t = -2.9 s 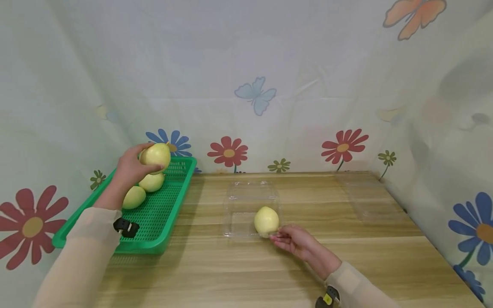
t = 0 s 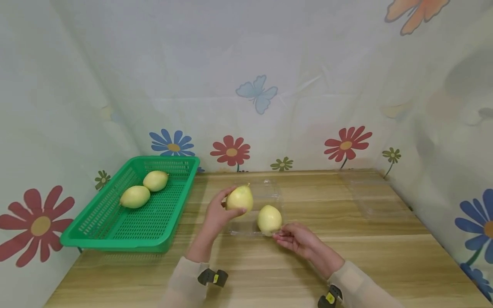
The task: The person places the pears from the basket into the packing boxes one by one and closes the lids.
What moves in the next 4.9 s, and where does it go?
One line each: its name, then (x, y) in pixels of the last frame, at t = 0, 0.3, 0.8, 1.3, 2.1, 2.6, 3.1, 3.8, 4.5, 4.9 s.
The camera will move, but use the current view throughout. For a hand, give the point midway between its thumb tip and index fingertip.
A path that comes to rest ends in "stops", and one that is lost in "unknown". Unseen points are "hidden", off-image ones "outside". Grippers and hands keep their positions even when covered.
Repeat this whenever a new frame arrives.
yellow pear: (240, 199) (246, 206) (247, 210) (250, 211) (248, 216) (248, 216) (247, 217) (245, 219) stops
left hand: (237, 196) (242, 202) (244, 206) (246, 209) (247, 213) (246, 215) (246, 216) (240, 213) (219, 218) (220, 225)
right hand: (274, 228) (274, 228) (274, 228) (274, 228) (274, 228) (274, 228) (274, 228) (277, 228) (288, 221) (289, 208)

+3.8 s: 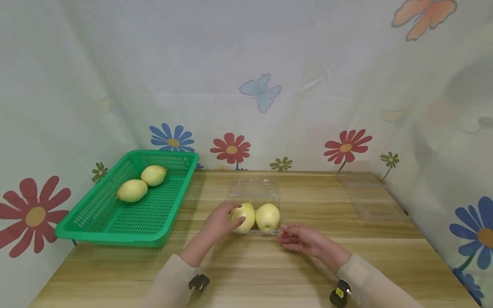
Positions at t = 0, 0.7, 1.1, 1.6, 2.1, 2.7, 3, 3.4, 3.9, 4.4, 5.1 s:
left hand: (239, 211) (218, 215) (218, 222) (221, 222) stops
right hand: (275, 228) (286, 221) (287, 208) (282, 194) (277, 191) (273, 190) (273, 189) (273, 188) (273, 187) (274, 190) (277, 197)

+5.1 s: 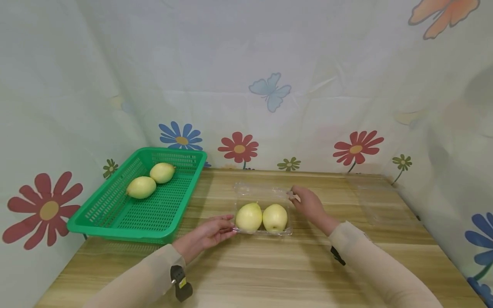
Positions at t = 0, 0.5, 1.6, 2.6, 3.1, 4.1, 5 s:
left hand: (229, 219) (225, 214) (232, 222) (230, 221) (236, 208) (241, 214) (241, 215)
right hand: (285, 197) (286, 199) (287, 203) (287, 205) (287, 205) (291, 199) (295, 216)

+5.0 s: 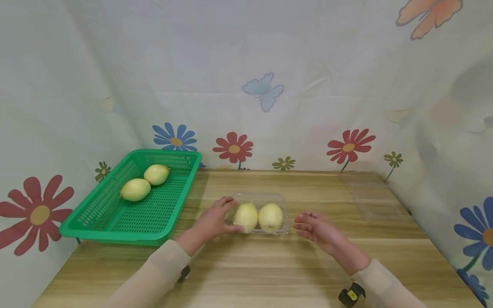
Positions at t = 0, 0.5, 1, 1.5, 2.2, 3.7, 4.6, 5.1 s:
yellow pear: (246, 217) (246, 217) (246, 217) (246, 217) (246, 217) (235, 209) (225, 196) (221, 191)
yellow pear: (270, 217) (270, 217) (270, 217) (270, 217) (270, 217) (260, 209) (248, 196) (243, 191)
clear plastic clamshell box: (259, 214) (259, 214) (259, 215) (259, 214) (258, 214) (247, 205) (236, 192) (231, 188)
left hand: (237, 215) (237, 215) (237, 215) (237, 214) (233, 223) (225, 236) (227, 237) (230, 239)
right hand: (291, 215) (278, 228) (277, 229) (277, 229) (277, 228) (264, 219) (252, 205) (246, 200)

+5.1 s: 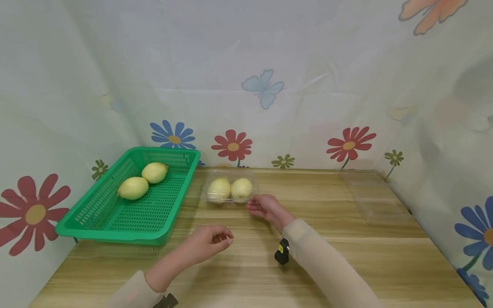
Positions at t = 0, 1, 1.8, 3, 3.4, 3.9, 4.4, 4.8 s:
yellow pear: (220, 190) (212, 182) (210, 180) stops
yellow pear: (242, 190) (234, 182) (231, 180) stops
clear plastic clamshell box: (230, 187) (223, 179) (221, 177) stops
right hand: (245, 199) (237, 190) (235, 187) (233, 186) (236, 184) (249, 184) (264, 190) (272, 198)

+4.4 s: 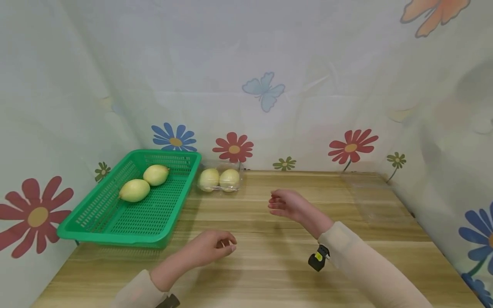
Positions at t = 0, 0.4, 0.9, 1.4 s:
left hand: (231, 245) (231, 243) (233, 236) (234, 233)
right hand: (265, 193) (273, 201) (283, 214) (309, 225)

